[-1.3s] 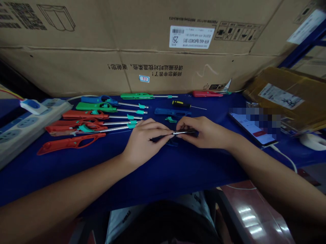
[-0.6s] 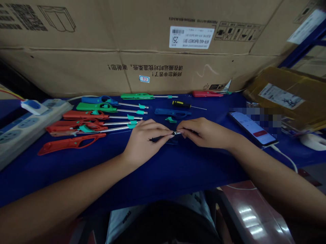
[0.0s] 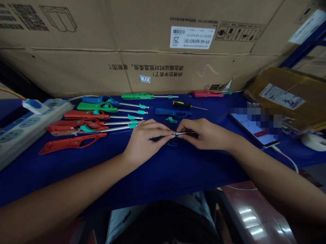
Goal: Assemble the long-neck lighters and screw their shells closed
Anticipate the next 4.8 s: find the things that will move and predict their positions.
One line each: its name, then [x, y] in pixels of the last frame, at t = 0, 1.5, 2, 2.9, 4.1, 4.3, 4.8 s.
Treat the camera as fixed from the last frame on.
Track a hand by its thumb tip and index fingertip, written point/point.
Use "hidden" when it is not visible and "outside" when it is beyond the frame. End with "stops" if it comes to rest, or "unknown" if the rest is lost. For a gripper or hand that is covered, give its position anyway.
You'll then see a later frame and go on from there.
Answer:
left hand: [174, 135]/[176, 136] [175, 143]/[175, 135] [172, 142]/[174, 139] [172, 140]/[177, 141] [172, 140]/[176, 129] [173, 141]/[176, 129] [164, 149]/[172, 131]

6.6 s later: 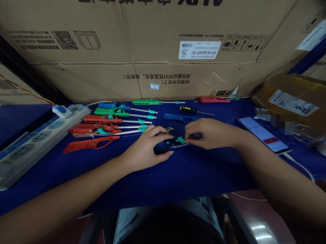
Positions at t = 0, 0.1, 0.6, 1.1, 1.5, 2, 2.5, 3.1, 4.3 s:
left hand: [172, 151]/[174, 138] [171, 152]/[175, 138] [169, 151]/[175, 143] [170, 151]/[173, 146] [172, 146]/[173, 147] [173, 147]/[174, 148] [173, 147]/[176, 146] [172, 145]/[174, 148] [173, 150]/[177, 139]

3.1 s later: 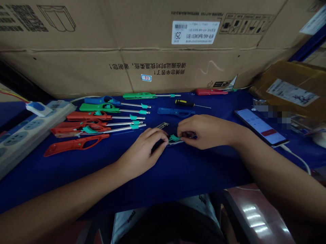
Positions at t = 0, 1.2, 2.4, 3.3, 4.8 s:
left hand: [166, 142]/[169, 145] [168, 147]/[172, 135] [168, 147]/[170, 140] stops
right hand: [187, 138]/[184, 143] [181, 139]/[183, 143] [184, 139]/[184, 144] stops

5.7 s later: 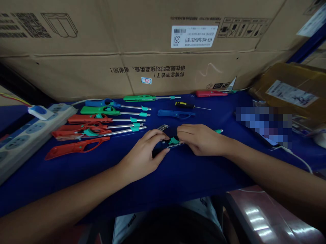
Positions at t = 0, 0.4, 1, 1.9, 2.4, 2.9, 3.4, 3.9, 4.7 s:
open blue lighter body with metal neck: [171, 144] [171, 145] [172, 145] [172, 144] [173, 144] [173, 145] [172, 144] [173, 144] [179, 141]
left hand: [168, 148]/[170, 140] [168, 148]/[171, 141] [169, 148]/[173, 141] [169, 148]/[175, 140] [169, 148]/[175, 139] [169, 148]/[174, 140] [169, 148]/[173, 138] [170, 147]/[174, 139] [185, 139]/[187, 143]
right hand: [184, 138]/[182, 146] [184, 139]/[183, 146] [184, 143]/[185, 147] [183, 142]/[183, 148] [183, 140]/[182, 139] [180, 142]/[181, 140] [194, 142]/[191, 141] stops

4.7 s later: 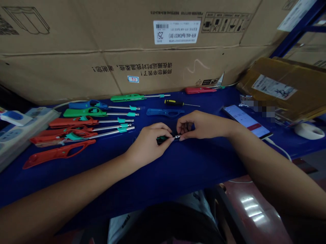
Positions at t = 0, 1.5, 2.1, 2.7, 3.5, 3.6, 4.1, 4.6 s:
open blue lighter body with metal neck: [167, 140] [175, 138] [178, 136] [178, 136] [161, 146] [160, 147] [160, 146] [154, 147]
small green plastic trigger: [163, 138] hidden hidden hidden [167, 143] [166, 143] stops
left hand: [173, 138]/[175, 141] [178, 137]/[181, 140] [177, 139]/[181, 140] [178, 138]/[181, 138] [154, 155]/[158, 140] [154, 155]/[159, 141] [152, 152]/[161, 143] [143, 132]/[144, 124]
right hand: [180, 140]/[179, 136] [186, 136]/[181, 136] [188, 133]/[184, 139] [180, 134]/[181, 135] [174, 131]/[177, 132] [171, 138]/[176, 139] [166, 141]/[173, 142] [166, 144]/[162, 144]

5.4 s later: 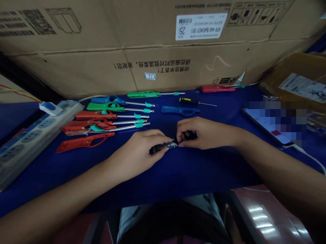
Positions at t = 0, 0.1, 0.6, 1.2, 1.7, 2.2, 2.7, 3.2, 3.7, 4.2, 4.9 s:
left hand: [167, 147]/[175, 144] [168, 147]/[176, 143] [165, 146]/[174, 142] [167, 146]/[175, 140] [167, 147]/[175, 140] [168, 147]/[176, 141] [166, 146]/[176, 139] [167, 146]/[176, 140] [167, 145]/[175, 139] [167, 145]/[173, 142] [166, 145]/[167, 148]

